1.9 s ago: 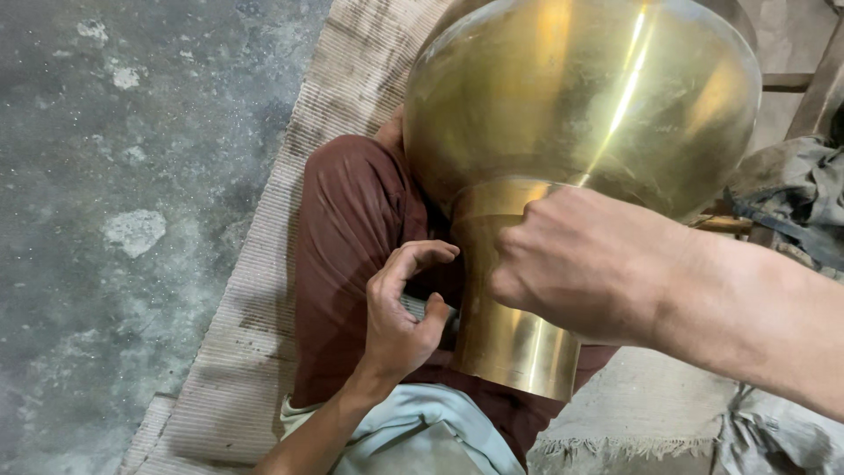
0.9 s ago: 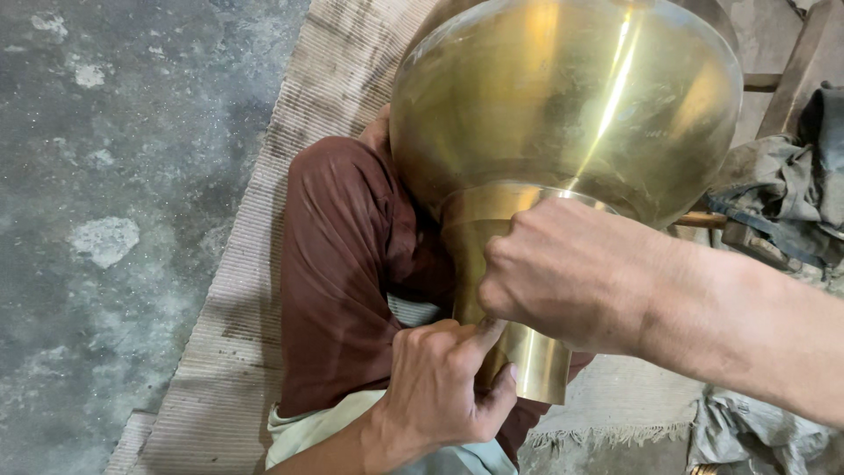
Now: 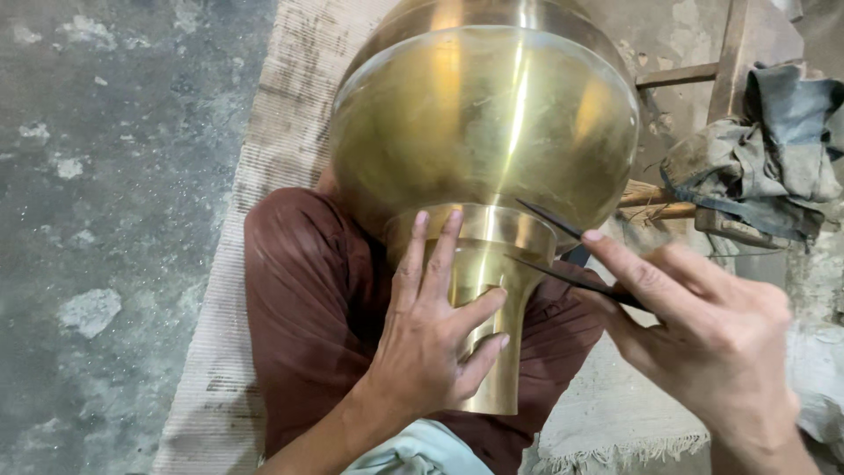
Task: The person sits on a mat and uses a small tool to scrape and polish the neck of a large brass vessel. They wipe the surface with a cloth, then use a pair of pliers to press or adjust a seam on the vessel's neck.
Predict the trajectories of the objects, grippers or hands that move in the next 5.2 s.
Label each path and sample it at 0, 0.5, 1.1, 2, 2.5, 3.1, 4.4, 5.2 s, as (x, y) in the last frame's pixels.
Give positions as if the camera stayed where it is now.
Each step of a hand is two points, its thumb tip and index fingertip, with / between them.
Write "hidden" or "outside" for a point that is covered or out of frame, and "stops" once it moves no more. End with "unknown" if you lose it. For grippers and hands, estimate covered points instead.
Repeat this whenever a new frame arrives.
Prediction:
black metal divider caliper: (591, 264) (577, 270) (577, 276) (561, 274) (562, 277) (561, 277) (563, 278) (519, 269)
left hand: (501, 341)/(501, 299) (509, 335)/(516, 268) (486, 338)/(493, 283) (495, 334)/(508, 276) (496, 336)/(512, 279) (497, 335)/(513, 278) (492, 328)/(509, 279) (523, 341)/(499, 266)
right hand: (590, 292)/(594, 232) (577, 301)/(585, 244) (580, 305)/(600, 254) (577, 306)/(573, 259) (578, 311)/(570, 261) (577, 309)/(572, 262) (576, 307)/(575, 266) (580, 291)/(506, 261)

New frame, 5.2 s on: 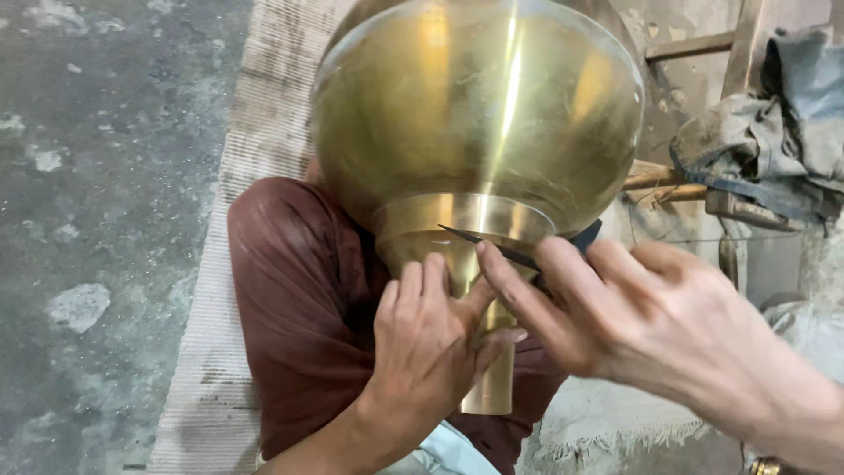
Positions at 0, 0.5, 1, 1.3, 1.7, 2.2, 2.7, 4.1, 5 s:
large brass vessel: (475, 152) (473, 139) (476, 138) (475, 138) (476, 137) (477, 138) (463, 137) (490, 152) (480, 180)
black metal divider caliper: (514, 257) (451, 227) (449, 235) (449, 233) (456, 227) (447, 235) (511, 235) hidden hidden
left hand: (520, 332)/(494, 254) (527, 308)/(501, 294) (533, 304)/(501, 303) (533, 295)/(501, 300) (517, 296)/(494, 304) (515, 294)/(493, 306) (458, 258)/(449, 238) outside (380, 22)/(402, 50)
right hand: (579, 280)/(499, 249) (517, 217)/(506, 190) (495, 239)/(499, 187) (499, 241)/(505, 199) (526, 241)/(505, 212) (510, 239)/(525, 218) (571, 248)/(501, 215) (607, 148)/(613, 125) (638, 129)/(587, 114)

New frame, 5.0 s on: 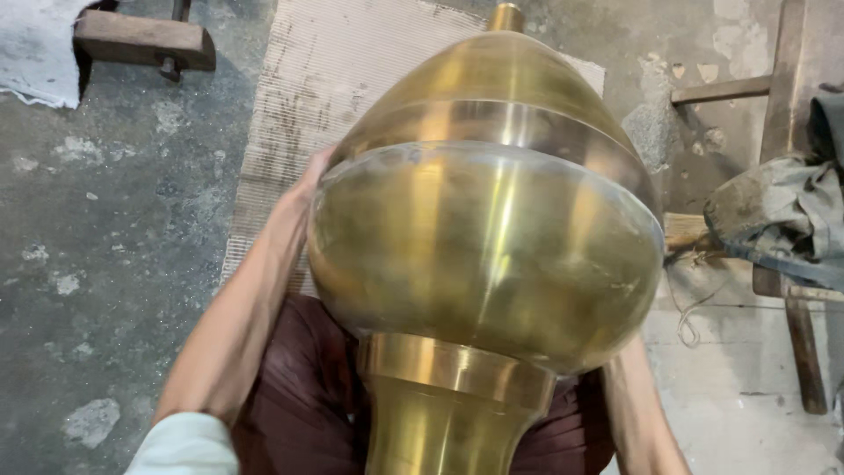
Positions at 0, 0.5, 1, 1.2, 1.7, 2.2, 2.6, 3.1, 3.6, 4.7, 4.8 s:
large brass vessel: (480, 270) (464, 273) (457, 279) (457, 276) (457, 277) (453, 278) (453, 277) (458, 272) stops
black metal divider caliper: hidden (640, 290) (622, 471) (616, 474) outside (575, 469) (573, 468) (555, 433) (515, 376) (490, 377) (492, 377)
left hand: (367, 121)/(395, 137) (325, 121)/(318, 103) (490, 451)/(512, 427) (481, 443)/(516, 419) outside/(493, 435) (475, 465)/(500, 423) (474, 466)/(500, 421) (502, 473)/(513, 403) (467, 447)/(456, 407) (443, 436)/(418, 405) (445, 436)/(418, 404)
right hand: (653, 217)/(596, 194) (655, 260)/(623, 221) (579, 466)/(654, 436) (576, 472)/(642, 435) (549, 474)/(617, 441) (538, 473)/(599, 434) (541, 469)/(594, 438) (602, 468)/(534, 419) (583, 390)/(484, 374) (552, 397)/(472, 376) (559, 397)/(478, 375)

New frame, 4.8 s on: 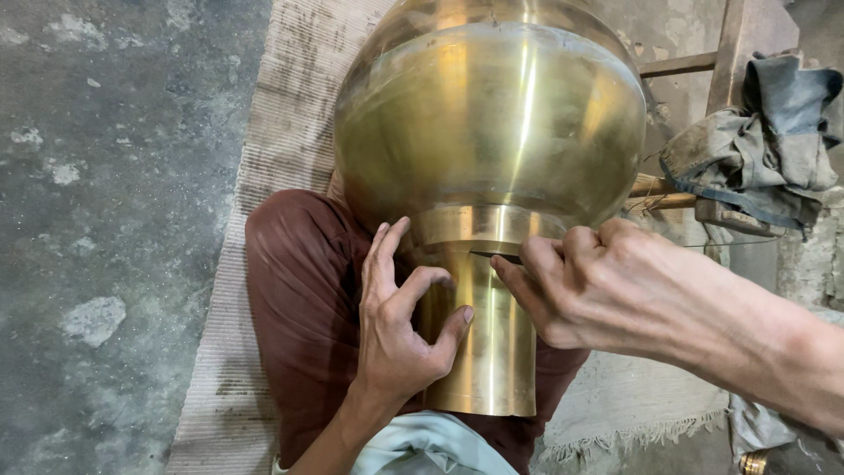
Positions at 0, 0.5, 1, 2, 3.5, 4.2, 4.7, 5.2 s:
large brass vessel: (488, 164) (487, 161) (488, 159) (488, 162) (488, 143) (490, 139) (490, 142) (487, 153)
black metal divider caliper: (512, 259) (522, 255) (583, 255) (561, 261) hidden hidden hidden (492, 217)
left hand: (468, 313)/(446, 286) (470, 312)/(449, 285) (479, 317)/(458, 285) (508, 330)/(508, 268) (536, 387)/(546, 354) (539, 383)/(548, 352) (525, 380)/(543, 348) (431, 322)/(409, 250)
right hand: (569, 268)/(499, 259) (599, 272)/(512, 260) (655, 274)/(553, 252) (593, 309)/(527, 253) (444, 242)/(469, 246) (448, 253)/(468, 248) (458, 248)/(484, 239) (546, 239)/(466, 205)

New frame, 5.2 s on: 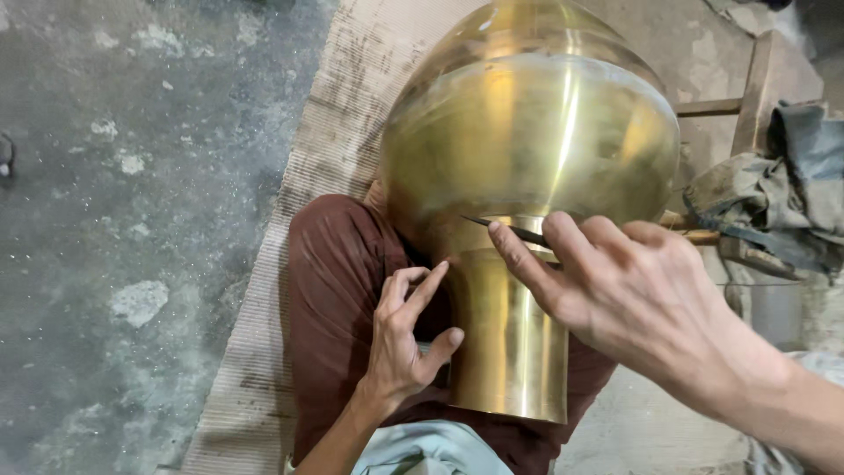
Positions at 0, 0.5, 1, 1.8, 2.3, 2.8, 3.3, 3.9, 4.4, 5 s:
large brass vessel: (525, 177) (510, 183) (463, 185) (511, 182) (525, 178) (523, 177) (512, 177) (479, 181) (476, 202) (479, 197)
black metal divider caliper: (527, 236) (686, 306) (544, 340) (556, 342) (561, 336) (557, 342) (565, 332) (621, 259) (653, 222) (700, 169)
left hand: (460, 334)/(441, 263) (424, 325)/(405, 276) (377, 319)/(366, 276) (407, 301)/(412, 258) (424, 295)/(432, 250) (424, 296)/(426, 249) (413, 298)/(412, 254) (385, 179)/(375, 129) (429, 14)/(425, 33) (376, 103)/(380, 113)
right hand: (578, 262)/(504, 223) (676, 316)/(687, 283) (530, 337)/(534, 317) (540, 338)/(542, 314) (543, 334)/(545, 311) (539, 339)/(539, 315) (549, 330)/(549, 306) (607, 232)/(601, 229) (553, 176)/(539, 181) (668, 180)/(654, 185)

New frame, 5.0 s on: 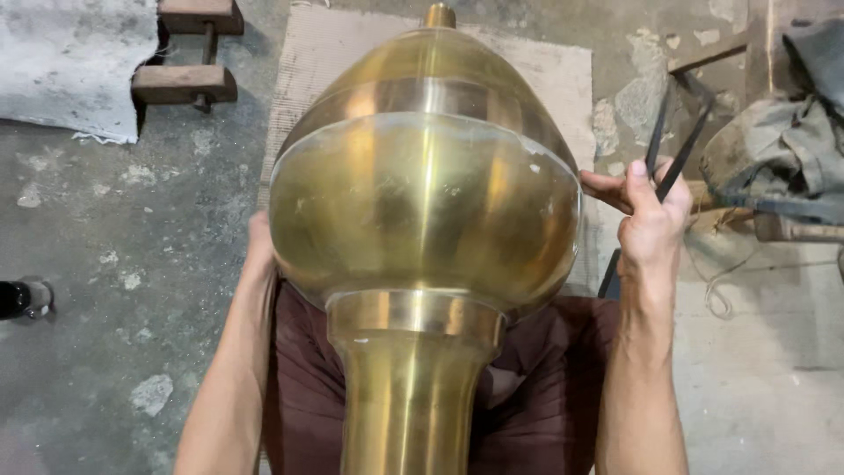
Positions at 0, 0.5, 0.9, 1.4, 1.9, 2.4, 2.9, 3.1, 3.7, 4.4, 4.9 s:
black metal divider caliper: (675, 139) (593, 245) (621, 238) (612, 358) outside (448, 245) (441, 263) (447, 261) (450, 266) (460, 273) (468, 282)
left hand: (303, 172)/(317, 177) (271, 77)/(327, 98) (256, 117)/(324, 125) (355, 281)/(364, 261) (485, 432)/(501, 413) (433, 311)/(440, 268) (436, 305)/(431, 265) (438, 308)/(432, 265) (434, 315)/(430, 270) (435, 317)/(431, 277) (430, 320)/(434, 289)
right hand: (637, 162)/(625, 171) (569, 230)/(541, 214) (613, 211)/(597, 218) (561, 353)/(616, 326) outside/(587, 405) (512, 321)/(508, 298) (510, 312)/(504, 291) (510, 315)/(504, 297) (507, 323)/(505, 305) (516, 326)/(505, 310) (516, 333)/(509, 319)

